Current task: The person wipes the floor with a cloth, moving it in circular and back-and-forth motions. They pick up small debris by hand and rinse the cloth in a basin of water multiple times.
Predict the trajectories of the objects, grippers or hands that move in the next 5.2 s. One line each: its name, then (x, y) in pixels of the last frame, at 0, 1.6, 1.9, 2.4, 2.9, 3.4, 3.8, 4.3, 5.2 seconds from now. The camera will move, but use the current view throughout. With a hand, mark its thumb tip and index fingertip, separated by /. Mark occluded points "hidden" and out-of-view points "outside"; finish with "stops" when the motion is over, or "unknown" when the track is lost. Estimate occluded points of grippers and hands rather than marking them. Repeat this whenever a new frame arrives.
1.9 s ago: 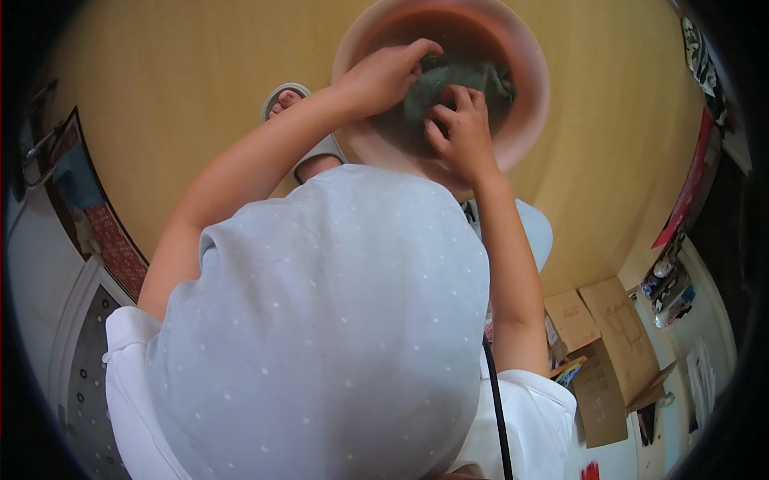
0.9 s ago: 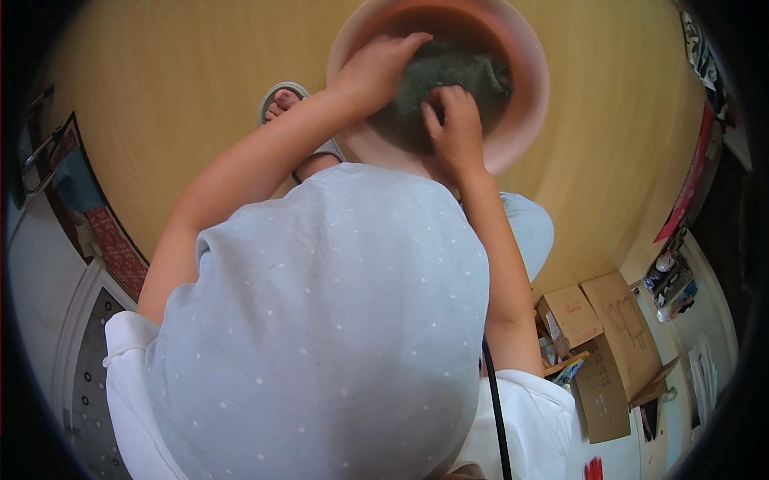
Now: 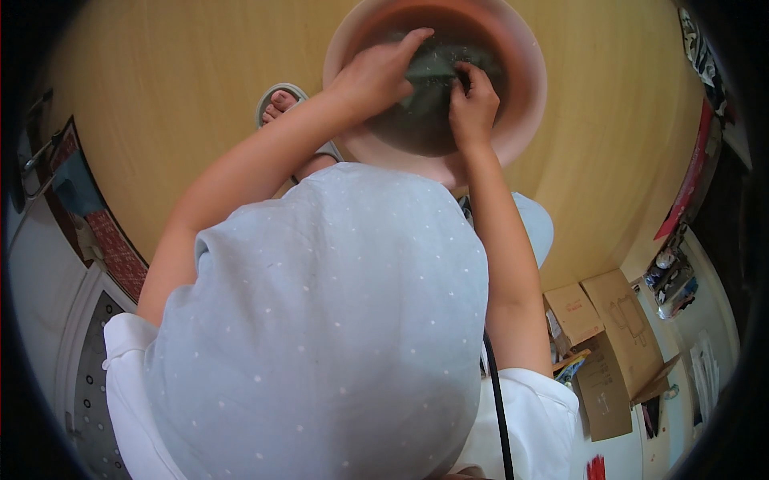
green cloth: (437, 72) (427, 80) (427, 77) (419, 77) (418, 79) (430, 74) (429, 76) (425, 80) (437, 94)
left hand: (398, 78)/(430, 29) (386, 66)/(437, 31) (385, 69)/(437, 31) (398, 65)/(427, 19) (393, 58)/(423, 14) (400, 59)/(444, 17) (393, 75)/(431, 34) (405, 56)/(405, 22) (444, 44)/(437, 29)
right hand: (461, 83)/(458, 64) (433, 112)/(450, 80) (427, 105)/(446, 75) (423, 97)/(437, 64) (438, 93)/(444, 64) (457, 83)/(464, 63) (470, 80)/(468, 72) (457, 79)/(455, 78) (463, 49)/(442, 60)

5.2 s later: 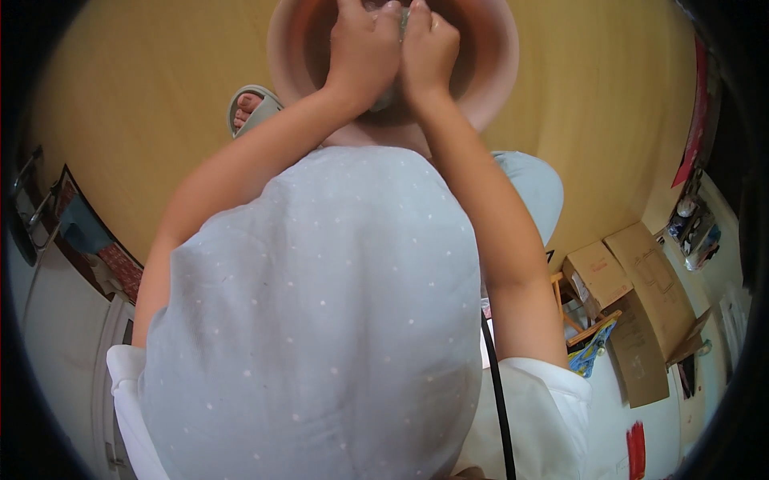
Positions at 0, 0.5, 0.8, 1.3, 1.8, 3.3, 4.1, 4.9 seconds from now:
green cloth: (398, 58) (405, 65) (387, 56) (370, 71) (383, 52) (370, 53) (393, 55) (376, 24)
left hand: (389, 5)/outside (401, 5)/outside (367, 13)/outside (360, 31)/outside (360, 10)/outside (348, 11)/outside (348, 11)/outside (354, 8)/outside
right hand: (414, 6)/(397, 24) outside/(413, 20) (416, 16)/(429, 19) (378, 31)/(388, 19) (407, 21)/(421, 37) (369, 51)/(405, 23) (430, 56)/(431, 33) (374, 18)/(382, 13)

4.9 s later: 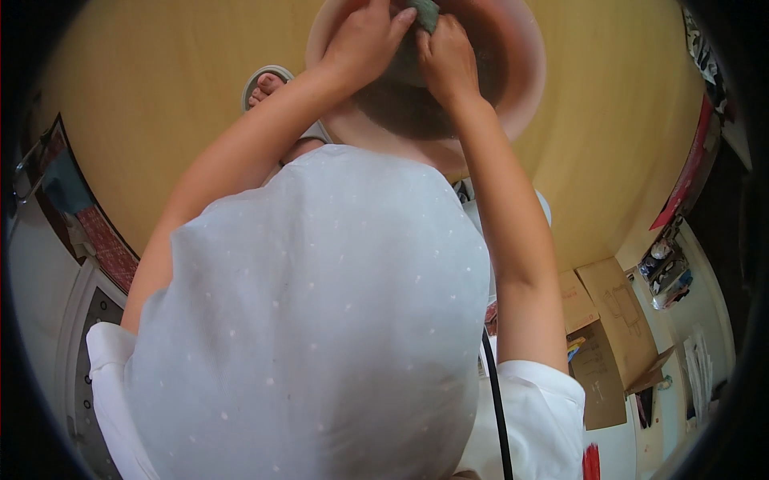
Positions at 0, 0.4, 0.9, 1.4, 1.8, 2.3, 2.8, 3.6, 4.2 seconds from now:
green cloth: (417, 36) (416, 62) (409, 57) (428, 72) (405, 53) (417, 49) (427, 55) (439, 60) (444, 71)
left hand: (402, 16)/outside (407, 16)/outside (408, 20)/outside (409, 18)/outside (408, 20)/outside (408, 6)/outside (444, 36)/(412, 0) (452, 92)/(481, 1) (456, 35)/(410, 19)
right hand: (416, 30)/(423, 25) (425, 77)/(429, 44) (413, 27)/(423, 38) (446, 78)/(440, 50) (386, 49)/(398, 30) (451, 35)/(438, 21) (482, 69)/(464, 43) (478, 35)/(428, 30) (457, 56)/(459, 51)

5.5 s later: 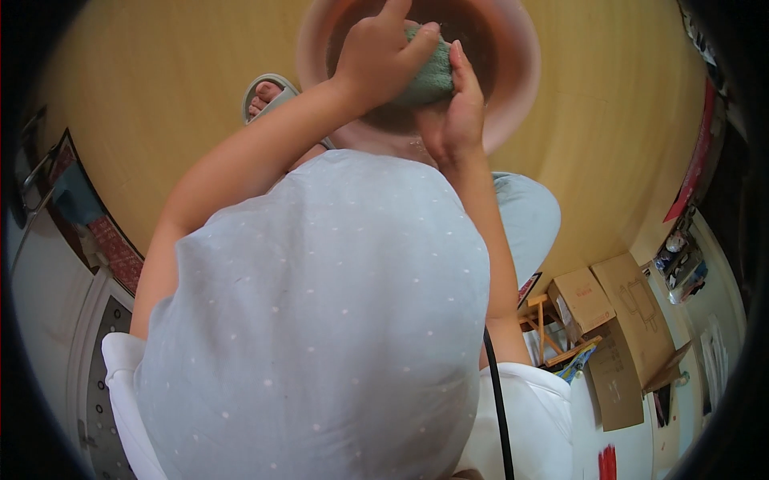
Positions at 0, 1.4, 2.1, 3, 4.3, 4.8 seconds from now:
green cloth: (425, 72) (437, 60) (435, 61) (410, 75) (428, 55) (421, 65)
left hand: (430, 29)/outside (453, 25)/outside (447, 18)/outside outside (431, 14)/outside (403, 22)/outside
right hand: (464, 47)/(436, 35) (469, 47)/(429, 32) (460, 45)/(427, 24) (430, 31)/(402, 34) (484, 51)/(476, 30) (538, 72)/(526, 45)

